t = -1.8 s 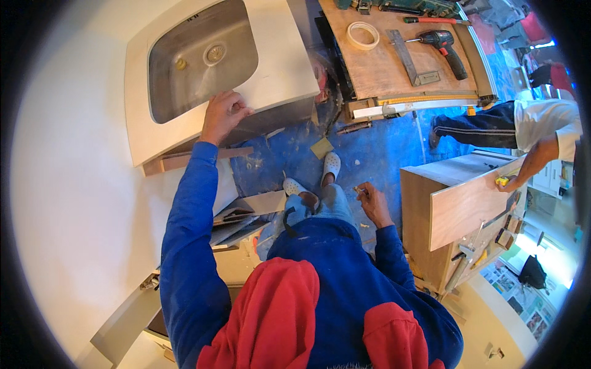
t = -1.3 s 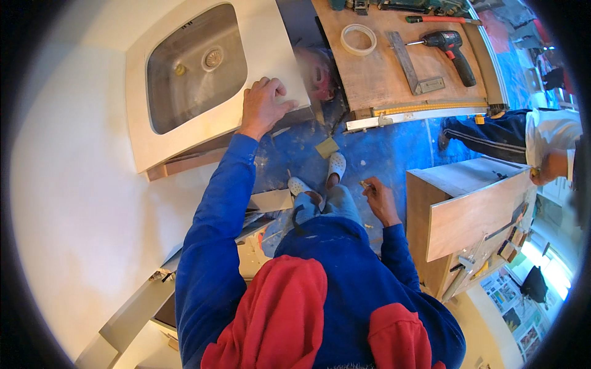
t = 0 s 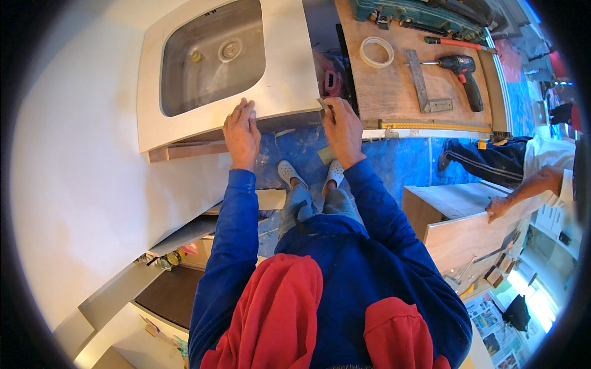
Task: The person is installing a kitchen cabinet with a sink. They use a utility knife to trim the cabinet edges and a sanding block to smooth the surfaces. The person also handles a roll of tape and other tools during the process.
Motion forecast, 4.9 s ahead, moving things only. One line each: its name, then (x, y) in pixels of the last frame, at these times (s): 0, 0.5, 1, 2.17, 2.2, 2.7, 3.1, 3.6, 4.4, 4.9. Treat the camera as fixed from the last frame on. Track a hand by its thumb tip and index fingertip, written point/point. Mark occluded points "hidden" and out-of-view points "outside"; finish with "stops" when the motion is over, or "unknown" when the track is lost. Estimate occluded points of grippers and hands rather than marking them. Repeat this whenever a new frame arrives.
small utility knife blade: (322, 103) (317, 104) (320, 104) (344, 193) (346, 196) (377, 196) (381, 196) (373, 208) (350, 204) (349, 203)
left hand: (252, 116)/(252, 104) (252, 117)/(251, 103) (251, 118)/(251, 103) (290, 65)/(274, 69) (292, 54)/(270, 52) (299, 70)/(274, 41) (300, 68)/(276, 41) (298, 21)/(282, 7) outside outside
right hand: (328, 111)/(327, 102) (324, 112)/(321, 106) (324, 112)/(325, 106) (348, 196)/(348, 194) (352, 200)/(352, 199) (380, 201)/(380, 198) (385, 201)/(386, 199) (377, 208)/(376, 209) (354, 207)/(353, 206) (352, 205)/(351, 204)

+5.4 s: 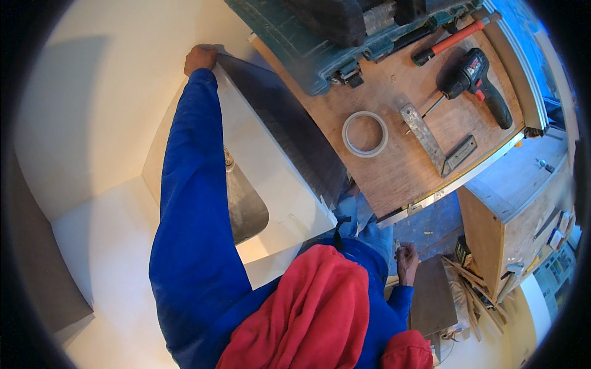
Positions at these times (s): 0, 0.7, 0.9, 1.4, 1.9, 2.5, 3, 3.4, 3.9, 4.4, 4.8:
small utility knife blade: (398, 246) (404, 240) (406, 238) (413, 236) (416, 242) (421, 246) (416, 252) (416, 251) (426, 250) (430, 241) (426, 241)
left hand: (214, 51)/(201, 54) (222, 60)/(208, 63) (229, 69)/(208, 66) (265, 116)/(241, 108) (297, 161)/(270, 148) (310, 181)/(281, 165) (295, 166)/(264, 157) (290, 168)/(262, 155) (311, 222)/(300, 213) (321, 195)/(295, 195) (318, 192)/(296, 190)
right hand: (402, 249)/(401, 245) (406, 244)/(406, 240) (409, 242)/(408, 239) (416, 239)/(416, 237) (419, 244)/(419, 242) (424, 250)/(424, 246) (419, 254)/(418, 252) (419, 254)/(419, 251) (427, 251)/(427, 249) (433, 244)/(433, 241) (430, 242)/(430, 239)

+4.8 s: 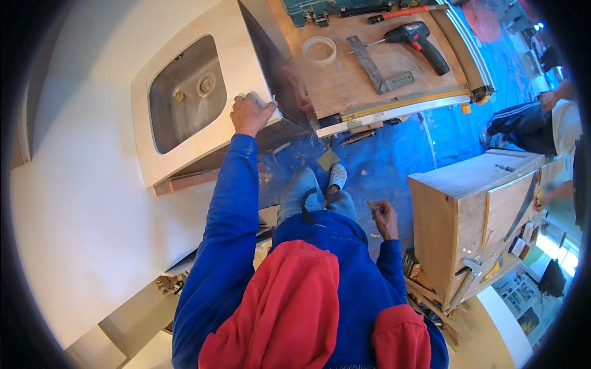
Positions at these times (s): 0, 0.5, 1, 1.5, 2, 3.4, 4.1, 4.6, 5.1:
small utility knife blade: (371, 206) (368, 212) (327, 175) hidden hidden (289, 112) (291, 110) stops
square of olive sandpaper: (328, 160) (328, 160) (328, 160) (326, 160) (324, 163) hidden (328, 172) stops
left hand: (273, 106)/(255, 104) (237, 132)/(234, 124) (238, 135)/(230, 124) (240, 135)/(228, 122) (254, 125)/(231, 120) (252, 116)/(237, 114) (256, 114)/(239, 114) (255, 113)/(240, 113) (259, 116)/(248, 111)
right hand: (375, 207)/(375, 206) (375, 215)/(371, 213) (331, 174)/(330, 172) (329, 167)/(327, 165) (327, 162)/(325, 161) (284, 119)/(275, 115) (281, 117)/(273, 112) (280, 115)/(275, 108) (277, 113)/(274, 108)

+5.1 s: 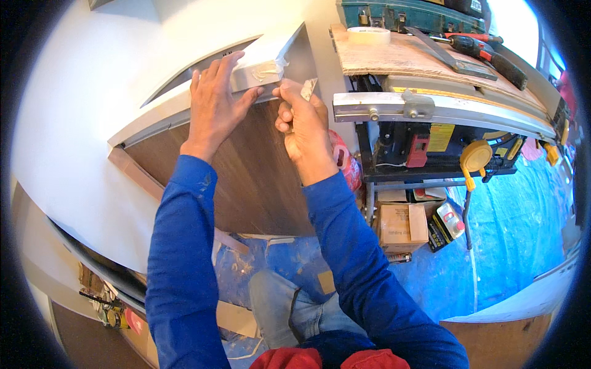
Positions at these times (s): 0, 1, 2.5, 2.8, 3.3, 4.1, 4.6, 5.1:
small utility knife blade: (308, 89) (306, 88) (305, 81) (304, 82) (306, 84) (290, 154) (282, 199) hidden
left hand: (256, 88)/(245, 55) (266, 84)/(272, 50) (271, 85)/(276, 53) (271, 85)/(275, 55) (273, 85)/(270, 55) (266, 93)/(262, 56) (246, 68)/(251, 57) (278, 56)/(250, 69)
right hand: (284, 86)/(283, 83) (282, 87)/(279, 87) (282, 83)/(285, 74) (283, 81)/(284, 74) (287, 79)/(289, 77) (291, 130)/(294, 119) (278, 199)/(281, 197) (308, 352)/(311, 353)

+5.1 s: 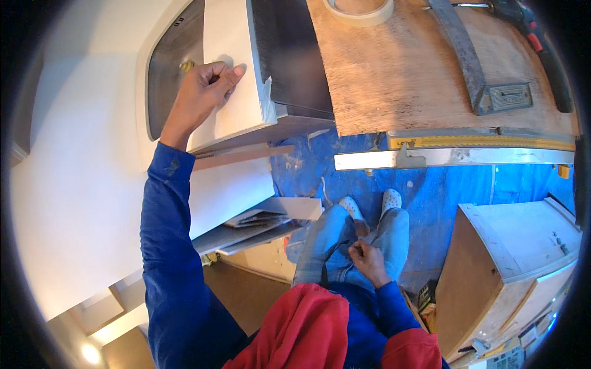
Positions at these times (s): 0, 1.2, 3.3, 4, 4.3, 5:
left hand: (242, 69)/(224, 94) (256, 105)/(229, 102) (251, 281)/(267, 267) (280, 304)/(288, 296) (331, 299)/(336, 295) (327, 296)/(334, 292)
right hand: (351, 250)/(354, 248) (295, 198)/(298, 193) (249, 327)/(235, 314) (303, 250)/(299, 238) (276, 212)/(273, 199) (310, 203)/(312, 195)

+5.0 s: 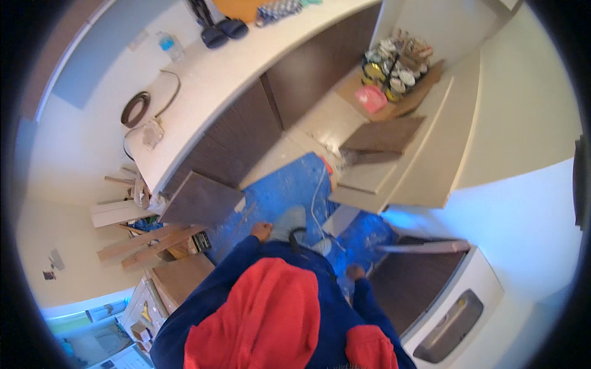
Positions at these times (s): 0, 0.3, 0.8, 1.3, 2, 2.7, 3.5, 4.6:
stack of flat metal scrapers: hidden hidden hidden hidden outside outside (354, 3) outside
left hand: (271, 226)/(269, 228) (264, 221)/(261, 223) (265, 142)/(264, 147) (296, 74)/(299, 76) (325, 44)/(327, 49) (322, 20)/(321, 25) (341, 11)/(339, 15) (357, 4)/(352, 9)
right hand: (344, 270)/(346, 272) (357, 219)/(354, 222) (340, 204)/(344, 212) (350, 173)/(350, 181) (364, 118)/(367, 121) (362, 10)/(365, 4) (351, 1)/(355, 3) (365, 4)/(367, 2)

